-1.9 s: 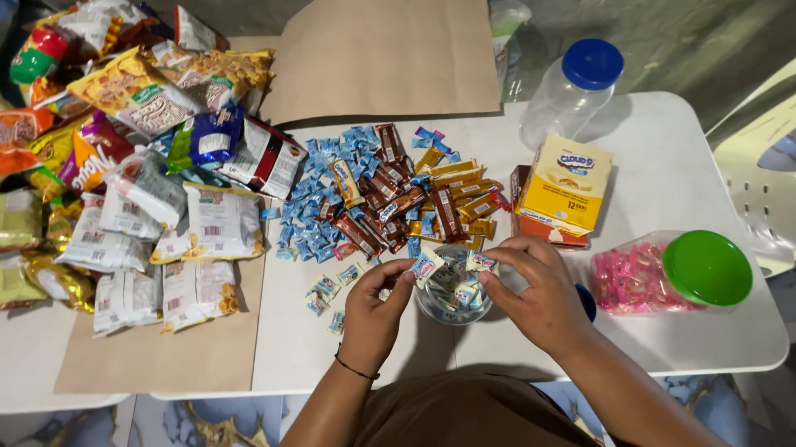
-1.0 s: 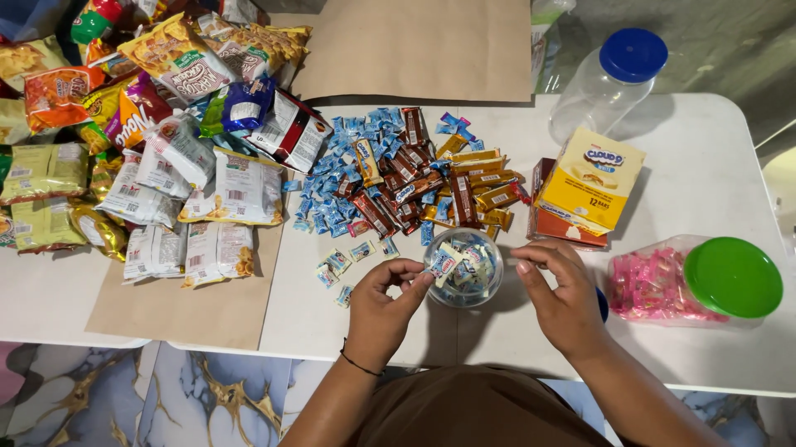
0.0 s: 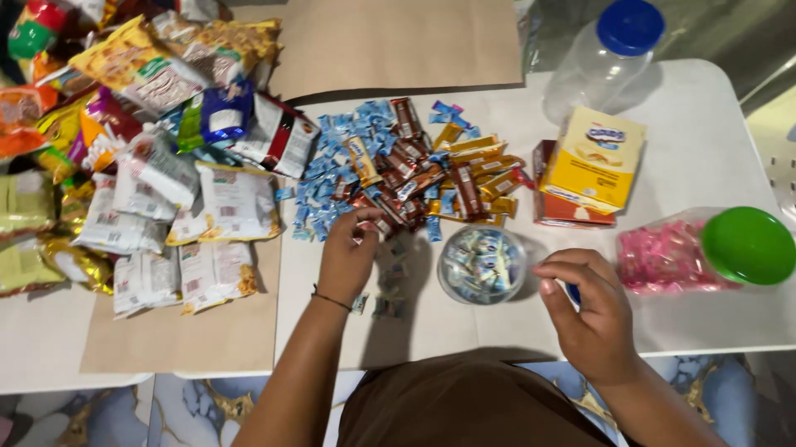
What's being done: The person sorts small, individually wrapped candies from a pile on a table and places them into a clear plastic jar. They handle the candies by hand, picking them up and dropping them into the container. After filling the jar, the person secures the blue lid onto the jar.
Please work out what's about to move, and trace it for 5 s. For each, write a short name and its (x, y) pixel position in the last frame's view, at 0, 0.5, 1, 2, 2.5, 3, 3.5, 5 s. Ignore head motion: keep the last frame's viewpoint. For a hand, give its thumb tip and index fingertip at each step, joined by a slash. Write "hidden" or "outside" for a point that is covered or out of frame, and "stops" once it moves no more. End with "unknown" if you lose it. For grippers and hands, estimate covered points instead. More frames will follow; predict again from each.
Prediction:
cream and blue wrapped candy: (345, 272) (333, 274) (322, 276) (416, 244) (460, 258) (458, 258) (471, 254) hidden
cream and blue wrapped candy: (369, 259) (357, 264) (347, 268) (480, 244) (513, 257) hidden hidden hidden
left hand: (375, 227)/(379, 214) (327, 299)/(335, 279) (322, 310)/(329, 292) (412, 268)/(413, 239) (452, 279)/(453, 252) (450, 277)/(451, 253) (465, 273)/(462, 248) (417, 153)/(421, 141)
right hand: (541, 283)/(538, 272) (337, 280)/(335, 268) (341, 280)/(346, 256) (470, 261)/(487, 237) (505, 275)/(522, 253) (510, 262)/(518, 254) (511, 262)/(519, 256) (433, 142)/(431, 129)

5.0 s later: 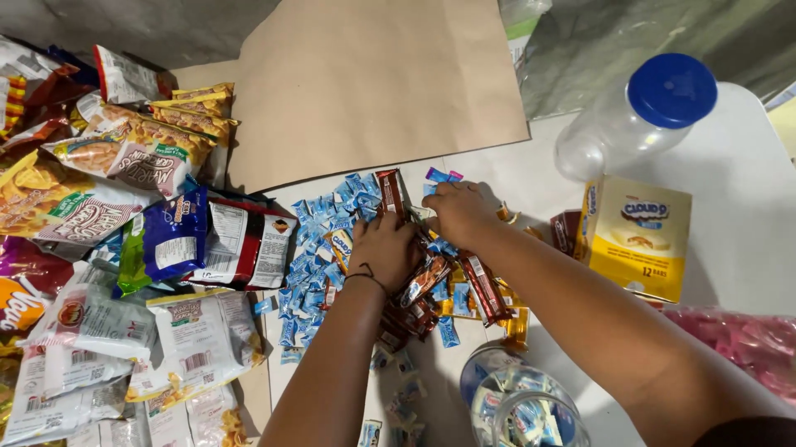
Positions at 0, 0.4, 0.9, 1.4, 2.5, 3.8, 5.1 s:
cream and blue wrapped candy: (424, 214) (422, 198) (436, 305) outside outside outside hidden
cream and blue wrapped candy: hidden hidden hidden (350, 410) (363, 409) outside hidden
left hand: (415, 249)/(418, 230) (398, 257)/(399, 242) (392, 363)/(382, 323) outside outside outside (483, 424)/(484, 407)
right hand: (431, 224)/(426, 206) (425, 210)/(428, 202) (466, 324)/(463, 318) outside (372, 410)/(370, 387) outside/(573, 445) outside

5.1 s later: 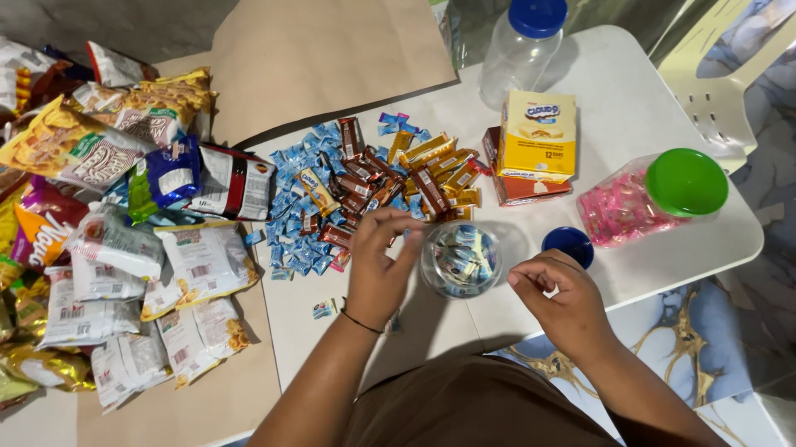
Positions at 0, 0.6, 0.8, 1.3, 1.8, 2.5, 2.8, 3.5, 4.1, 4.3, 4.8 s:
cream and blue wrapped candy: (323, 309) (321, 310) (320, 311) (323, 314) (356, 287) (441, 265) (452, 264) (465, 264) (453, 260) (449, 258) hidden
cream and blue wrapped candy: hidden (345, 333) (335, 337) (339, 333) (373, 270) (492, 245) (500, 247) (502, 254) hidden hidden hidden
left hand: (418, 237)/(418, 225) (299, 294)/(300, 282) (320, 327)/(317, 303) (315, 328)/(317, 314) (336, 300)/(347, 282) (443, 280)/(446, 254) (457, 281)/(443, 264) (458, 278)/(455, 261) (450, 274)/(445, 263) (446, 274)/(440, 266) (453, 267)/(449, 261)
right hand: (512, 278)/(515, 277) (341, 339)/(335, 326) (340, 345)/(325, 331) (347, 338)/(342, 331) (367, 286)/(378, 271) (507, 252)/(501, 238) (516, 256)/(510, 242) (519, 263)/(515, 249) (515, 248)/(508, 243) (522, 244)/(514, 240) (523, 246)/(515, 244)

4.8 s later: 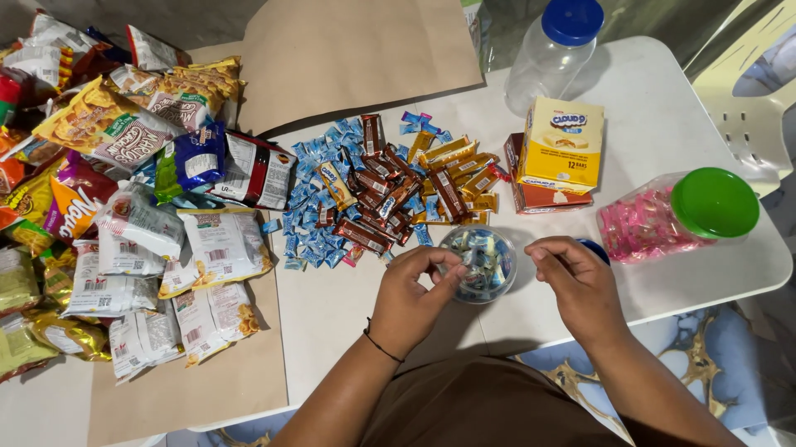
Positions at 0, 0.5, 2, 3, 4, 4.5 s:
cream and blue wrapped candy: hidden hidden (321, 280) (454, 256) (478, 275) (484, 265)
cream and blue wrapped candy: hidden hidden (352, 270) (507, 230) (515, 249) hidden
left hand: (462, 272)/(458, 266) (444, 273)/(459, 261) (317, 290)/(317, 276) (457, 274)/(445, 255) (481, 291)/(461, 280) (485, 280)/(468, 266)
right hand: (536, 256)/(528, 253) (531, 258)/(525, 254) (347, 279)/(351, 262) (503, 246)/(503, 218) (526, 250)/(522, 241) (540, 247)/(537, 240)

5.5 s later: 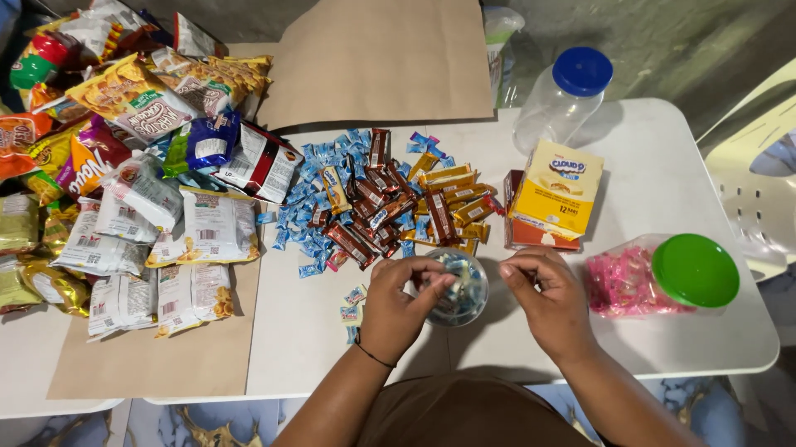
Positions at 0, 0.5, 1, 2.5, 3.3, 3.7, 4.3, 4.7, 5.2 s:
cream and blue wrapped candy: hidden hidden (345, 305) (375, 264) (441, 272) (439, 273) (416, 266) (416, 270) (429, 273)
cream and blue wrapped candy: hidden hidden (344, 286) (399, 278) (482, 284) (481, 282) (451, 293) (449, 294) hidden
left hand: (450, 286)/(438, 270) (370, 254)/(369, 236) (338, 316)/(349, 297) (363, 281)/(375, 256) (428, 288)/(433, 265) (425, 288)/(429, 267) (404, 282)/(403, 262) (404, 286)/(403, 266) (413, 275)/(422, 259)
right hand: (504, 272)/(504, 269) (472, 294)/(476, 287) (346, 296)/(337, 282) (403, 297)/(412, 284) (477, 298)/(490, 278) (478, 296)/(489, 275) (459, 287)/(465, 279) (462, 286)/(471, 278) (486, 295)/(494, 289)

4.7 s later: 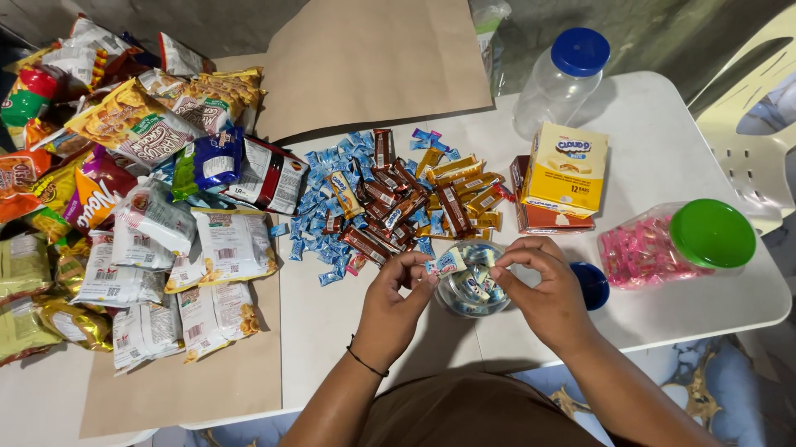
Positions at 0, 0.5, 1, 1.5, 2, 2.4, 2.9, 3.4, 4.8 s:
cream and blue wrapped candy: (445, 263) (461, 266) hidden hidden hidden hidden hidden hidden hidden
cream and blue wrapped candy: hidden hidden hidden hidden (372, 338) (364, 346) (364, 272) (423, 248) (453, 264)
cream and blue wrapped candy: hidden hidden hidden hidden (385, 335) (386, 333) (408, 274) (486, 233) hidden
left hand: (436, 280)/(431, 261) (445, 268)/(452, 252) (451, 270)/(463, 261) (408, 256)/(414, 238) (361, 348)/(374, 324) (361, 354)/(360, 343) (364, 286)/(364, 276) (415, 260)/(413, 253) (438, 266)/(445, 256)
right hand: (493, 275)/(500, 266) (518, 282)/(525, 274) (532, 297)/(540, 291) (433, 348)/(435, 339) (400, 340)/(371, 324) (379, 343)/(378, 328) (409, 297)/(405, 268) (493, 249)/(498, 233) (562, 249)/(560, 246)

